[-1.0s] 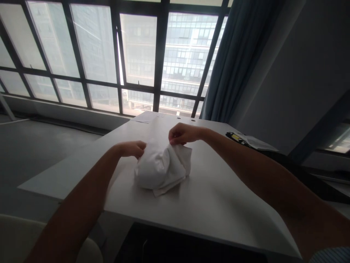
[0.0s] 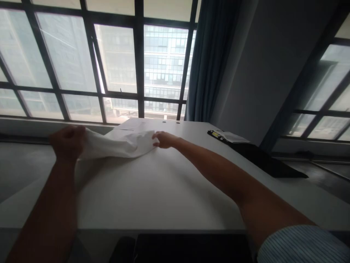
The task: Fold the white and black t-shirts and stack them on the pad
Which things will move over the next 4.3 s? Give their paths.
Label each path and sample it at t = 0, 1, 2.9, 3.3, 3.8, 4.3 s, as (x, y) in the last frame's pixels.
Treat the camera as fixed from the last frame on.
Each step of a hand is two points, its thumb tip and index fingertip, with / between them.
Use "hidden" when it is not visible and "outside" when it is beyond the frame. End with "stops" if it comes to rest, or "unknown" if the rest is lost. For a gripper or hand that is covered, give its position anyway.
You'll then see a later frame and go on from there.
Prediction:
white t-shirt: (119, 144) (117, 153) (125, 161) stops
plain black t-shirt: (262, 159) (270, 159) (204, 168) (201, 170) (182, 150) (189, 163)
left hand: (78, 126)/(77, 134) (146, 141)/(140, 143) (155, 149)/(153, 149) (158, 163)/(159, 156) (144, 139)/(139, 122) (163, 164)/(167, 152)
right hand: (155, 145)/(154, 139) (255, 157)/(257, 158) (203, 157)/(196, 156) (214, 172)/(201, 164) (229, 140)/(228, 136) (193, 166)/(191, 150)

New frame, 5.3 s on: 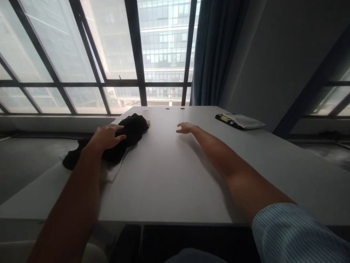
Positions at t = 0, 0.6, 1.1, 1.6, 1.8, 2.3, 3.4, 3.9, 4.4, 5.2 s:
plain black t-shirt: (118, 139) (129, 133) (121, 134) (123, 148) stops
white t-shirt: (246, 121) (247, 117) (246, 111) (209, 158) (211, 158) (212, 152) (203, 168) (117, 102) (129, 129) (110, 139)
black t-shirt with yellow and white print: (226, 121) (226, 121) (226, 121) (226, 121) (226, 121) (226, 121) (226, 121) (226, 121) (226, 121) (235, 113)
left hand: (125, 138)/(123, 130) (138, 128)/(134, 123) (150, 125)/(144, 120) (191, 162)/(184, 159) (193, 158)/(186, 157) (171, 132)/(167, 131) (155, 165)/(157, 160) (97, 118)/(100, 114) (136, 138)/(133, 135) (152, 137)/(148, 132)
right hand: (174, 132)/(176, 126) (241, 128)/(246, 123) (246, 101)/(244, 104) (205, 170)/(200, 161) (204, 158)/(207, 160) (232, 122)/(230, 131) (242, 154)/(238, 149) (167, 104)/(165, 99) (221, 128)/(221, 123) (234, 112)/(233, 116)

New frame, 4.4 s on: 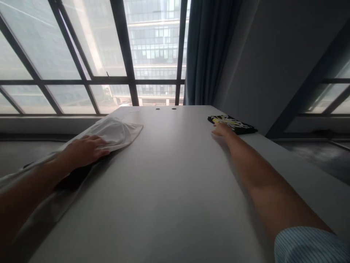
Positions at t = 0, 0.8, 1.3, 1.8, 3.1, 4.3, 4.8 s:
white t-shirt: (104, 137) (118, 141) stops
black t-shirt with yellow and white print: (232, 123) (220, 120) (158, 157) (162, 158) (184, 186) (70, 151) (66, 154)
black t-shirt with gray graphic: hidden (234, 139) (234, 139) (234, 139) (234, 139) (234, 139) (227, 139)
left hand: (107, 150)/(105, 145) (131, 146)/(127, 139) (158, 161)/(152, 147) (151, 161)/(147, 146) (129, 167)/(138, 164) (57, 152)/(49, 147) unknown
right hand: (212, 132)/(213, 127) (225, 116)/(224, 120) (171, 182)/(166, 161) (179, 154)/(177, 156) (210, 173)/(217, 166) (178, 138)/(178, 128) (223, 146)/(221, 143)

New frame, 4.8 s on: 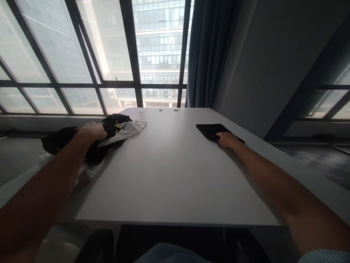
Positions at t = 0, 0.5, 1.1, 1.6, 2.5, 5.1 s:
black t-shirt with gray graphic: (216, 132) (186, 149) (183, 148) (184, 149) (161, 152) (181, 137)
right hand: (216, 141)/(215, 139) (195, 166)/(189, 153) (195, 151)/(196, 150) (205, 132)/(205, 134) (216, 139)/(215, 138) (199, 145)/(196, 136)

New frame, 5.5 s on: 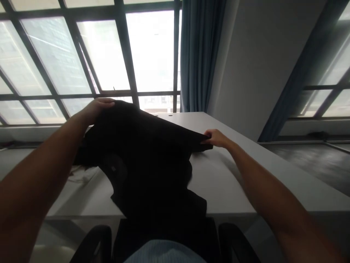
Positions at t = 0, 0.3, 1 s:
black t-shirt with gray graphic: (150, 161) (155, 164) (163, 172)
left hand: (117, 105)/(120, 105) (117, 107)/(119, 108) (151, 148)/(147, 144)
right hand: (200, 143)/(203, 140) (212, 131)/(215, 132) (197, 148)/(200, 144)

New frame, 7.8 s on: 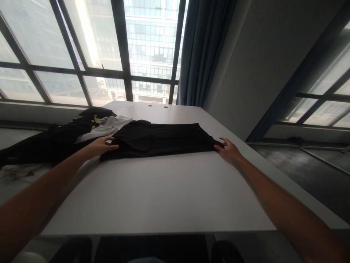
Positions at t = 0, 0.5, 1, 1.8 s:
right hand: (216, 145)/(218, 139) (221, 147)/(223, 145) (226, 151)/(224, 148) (221, 151)/(220, 150)

